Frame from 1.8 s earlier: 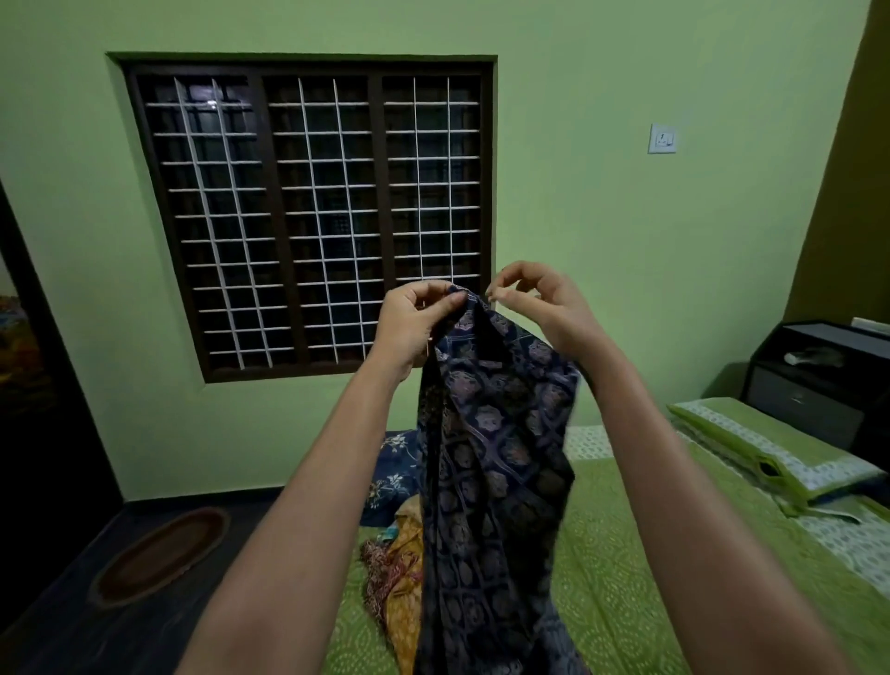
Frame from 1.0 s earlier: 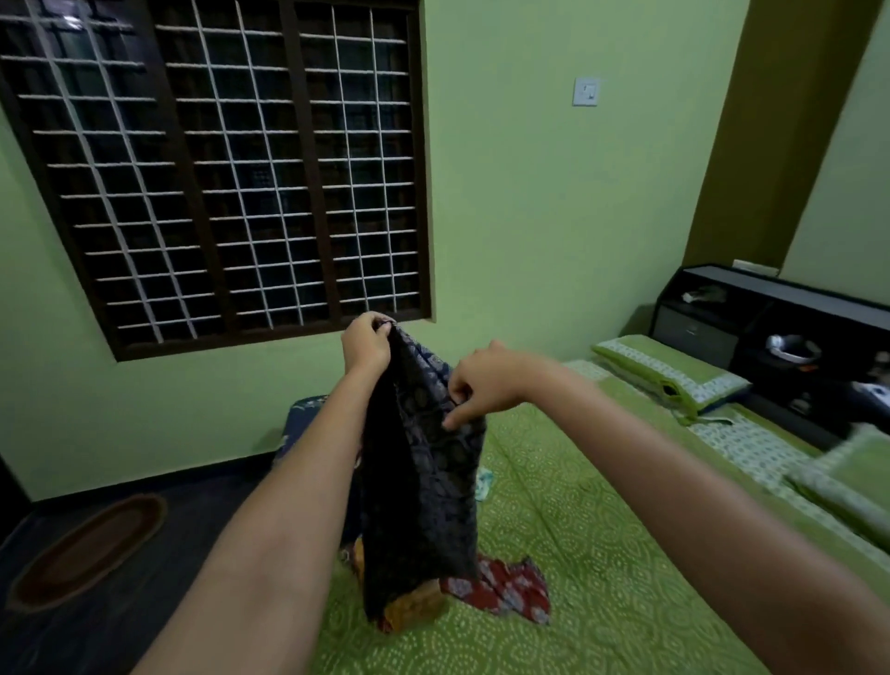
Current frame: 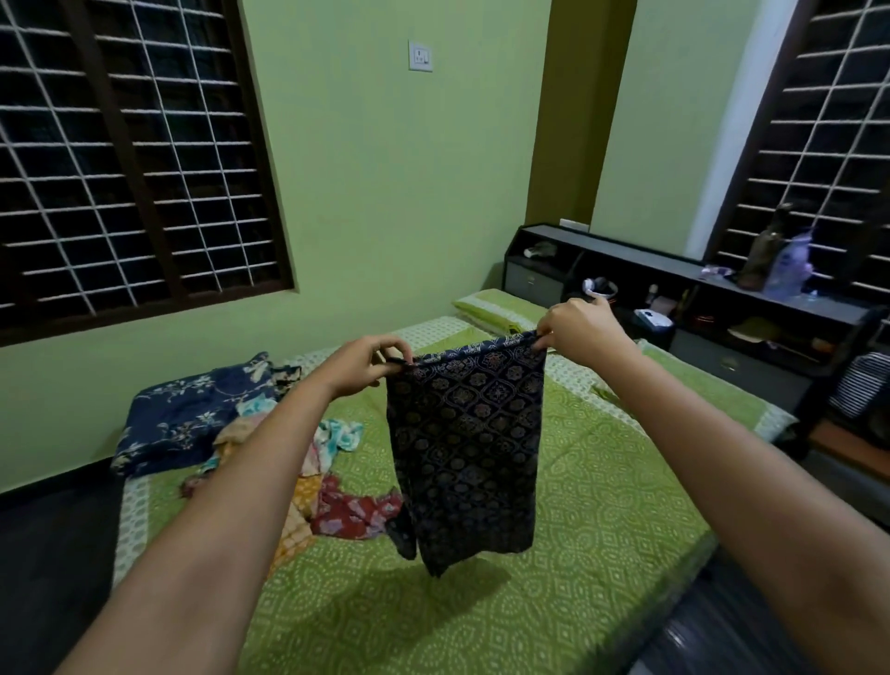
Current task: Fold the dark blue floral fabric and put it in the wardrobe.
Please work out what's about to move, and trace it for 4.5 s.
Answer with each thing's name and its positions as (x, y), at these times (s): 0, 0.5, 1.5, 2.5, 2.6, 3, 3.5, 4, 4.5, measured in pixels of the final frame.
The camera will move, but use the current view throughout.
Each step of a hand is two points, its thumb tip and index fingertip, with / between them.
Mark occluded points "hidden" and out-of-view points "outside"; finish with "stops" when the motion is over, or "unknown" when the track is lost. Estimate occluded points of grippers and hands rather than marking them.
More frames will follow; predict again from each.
dark blue floral fabric: (466, 452) (569, 502) (519, 392) (485, 444) (485, 445) (487, 444) (502, 511) stops
left hand: (397, 364)/(408, 364) (493, 400)/(499, 396) (461, 307)/(465, 300) (476, 544)/(481, 526) (476, 544)/(480, 526) (482, 510)/(491, 507) (538, 594)/(530, 596) (492, 478)/(473, 466) (477, 437)/(455, 431)
right hand: (526, 341)/(539, 341) (628, 368)/(642, 363) (556, 299)/(552, 299) (548, 518)/(542, 512) (546, 521)/(542, 514) (529, 514)/(530, 515) (543, 593)/(551, 599) (508, 473)/(510, 459) (503, 432)/(510, 422)

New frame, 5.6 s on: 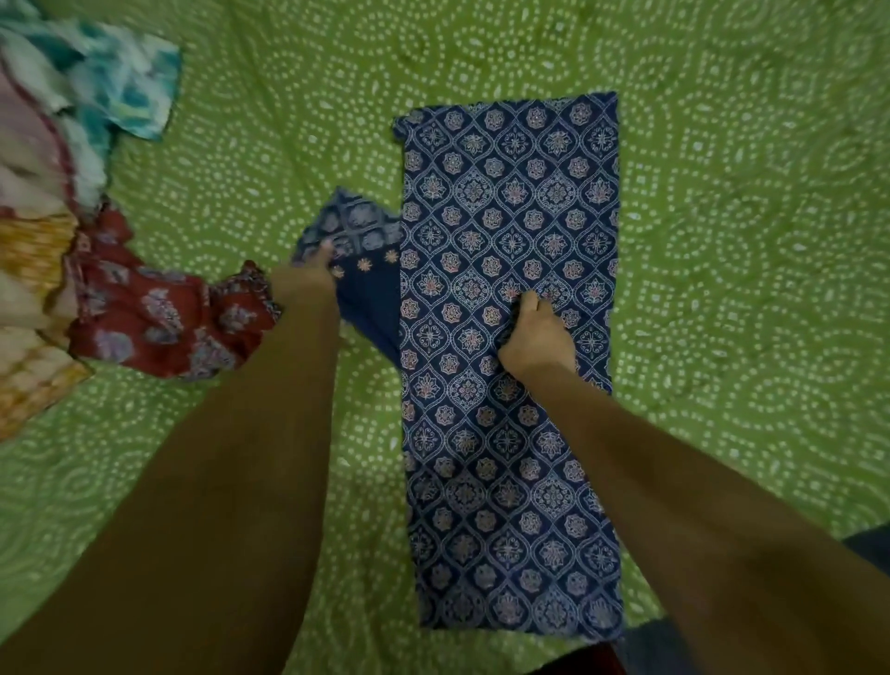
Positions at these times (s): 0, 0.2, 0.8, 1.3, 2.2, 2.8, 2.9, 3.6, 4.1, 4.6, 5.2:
dark blue floral fabric: (503, 362) (498, 361) (479, 355) (461, 348) (482, 353) (472, 365) (490, 363) (505, 348) stops
left hand: (341, 234)/(323, 252) (257, 302)/(246, 312) (232, 351)/(220, 361) (237, 375)/(210, 370) (234, 351)/(235, 362) (319, 363)/(290, 300) (450, 397)/(441, 316) (492, 341)/(473, 294) (452, 304)/(427, 295) (476, 412)/(469, 352) (417, 482)/(467, 450)
right hand: (513, 351)/(524, 303) (515, 348)/(529, 318) (322, 398)/(327, 362) (256, 351)/(266, 317) (364, 413)/(349, 385) (435, 354)/(417, 368) (527, 348)/(471, 355) (515, 379)/(518, 381) (527, 356)/(555, 368) (554, 391)/(583, 382) (599, 483)/(554, 465)

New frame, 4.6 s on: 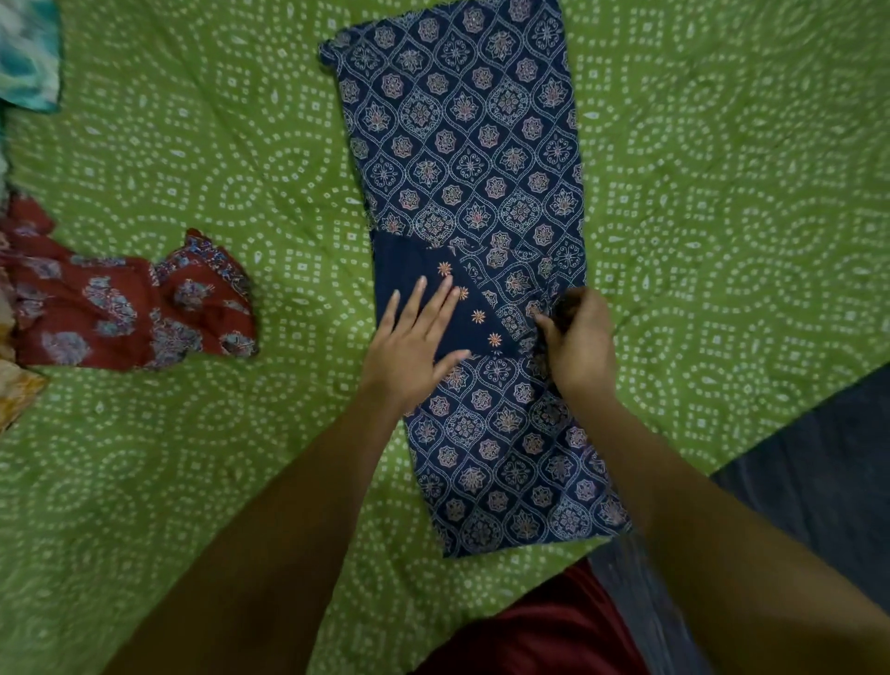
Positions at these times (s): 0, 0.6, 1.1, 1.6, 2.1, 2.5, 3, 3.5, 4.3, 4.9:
dark blue floral fabric: (480, 276) (482, 274) (472, 202) (469, 265) (468, 259) (467, 259) (466, 176) (456, 220) stops
left hand: (463, 345)/(446, 287) (417, 427)/(461, 386) (434, 327)/(427, 340) (416, 342)/(398, 371) (393, 297)/(381, 305) (372, 340)/(432, 306) (391, 211)/(391, 238) (382, 186)/(374, 221) (454, 169)/(421, 126) (372, 299)/(300, 280)
right hand: (538, 312)/(564, 298) (594, 393)/(548, 385) (562, 301)/(561, 314) (552, 338)/(558, 345) (547, 301)/(562, 304) (580, 326)/(515, 300) (524, 218)/(511, 217) (533, 199)/(540, 217) (477, 164)/(501, 122) (524, 251)/(540, 252)

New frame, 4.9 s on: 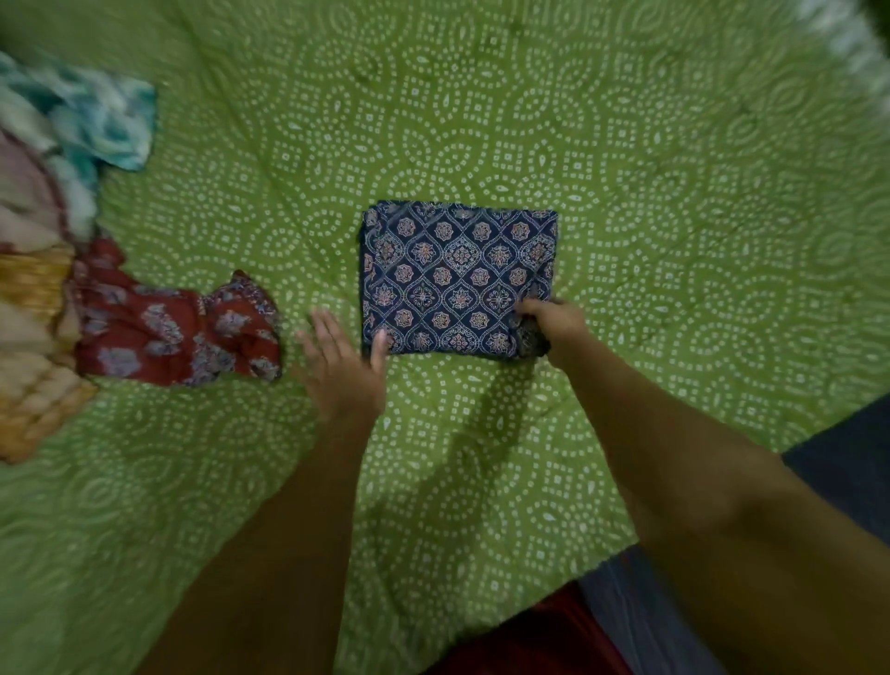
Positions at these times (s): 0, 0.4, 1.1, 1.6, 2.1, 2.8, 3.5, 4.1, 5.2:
dark blue floral fabric: (459, 280) (574, 259) hidden hidden hidden hidden hidden hidden hidden
left hand: (383, 336)/(324, 316) (526, 484)/(532, 495) unknown
right hand: (514, 304)/(528, 305) (565, 157)/(651, 98) unknown

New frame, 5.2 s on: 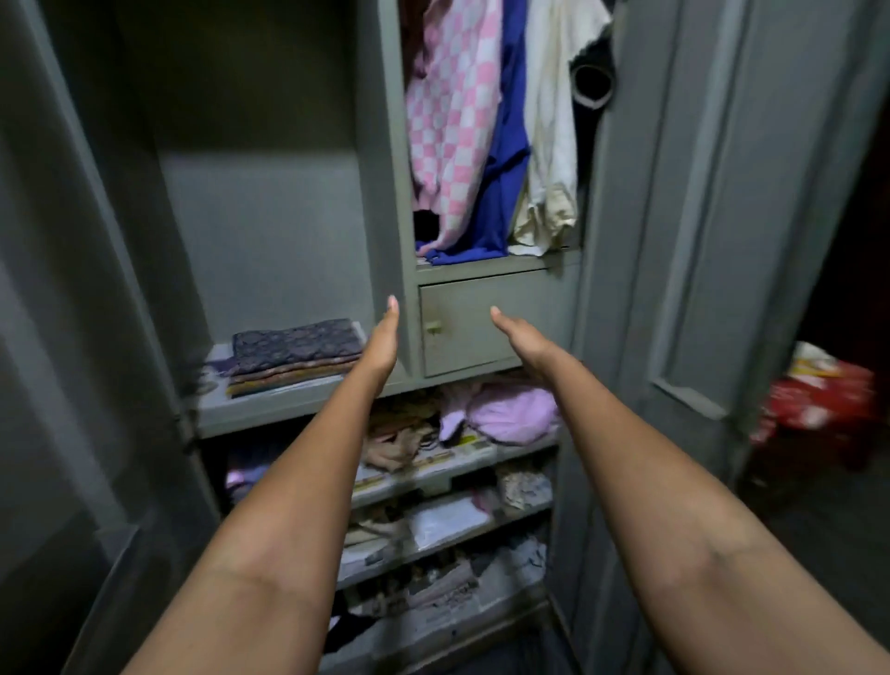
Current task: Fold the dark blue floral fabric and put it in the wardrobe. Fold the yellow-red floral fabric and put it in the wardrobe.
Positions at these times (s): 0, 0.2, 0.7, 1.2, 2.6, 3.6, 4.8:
left hand: (398, 298)/(399, 310) (519, 304)/(522, 316) outside outside outside unknown
right hand: (487, 305)/(502, 320) (627, 334)/(630, 345) outside outside outside unknown

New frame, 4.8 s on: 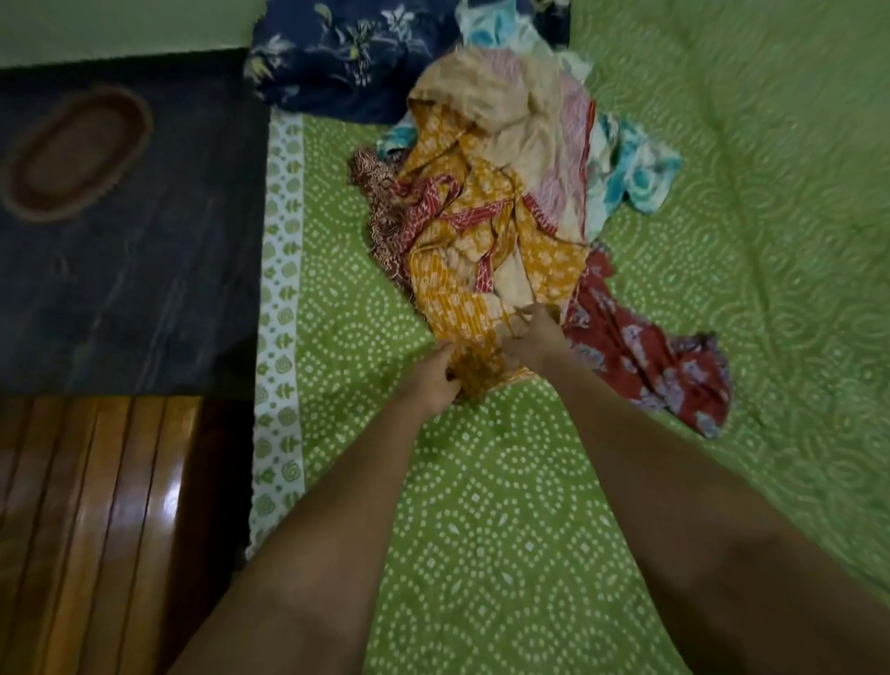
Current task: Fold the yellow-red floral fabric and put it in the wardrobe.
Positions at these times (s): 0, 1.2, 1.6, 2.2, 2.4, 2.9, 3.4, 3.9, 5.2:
yellow-red floral fabric: (489, 223) (524, 594) (402, 314) outside outside hidden (749, 379) (746, 211) (724, 356)

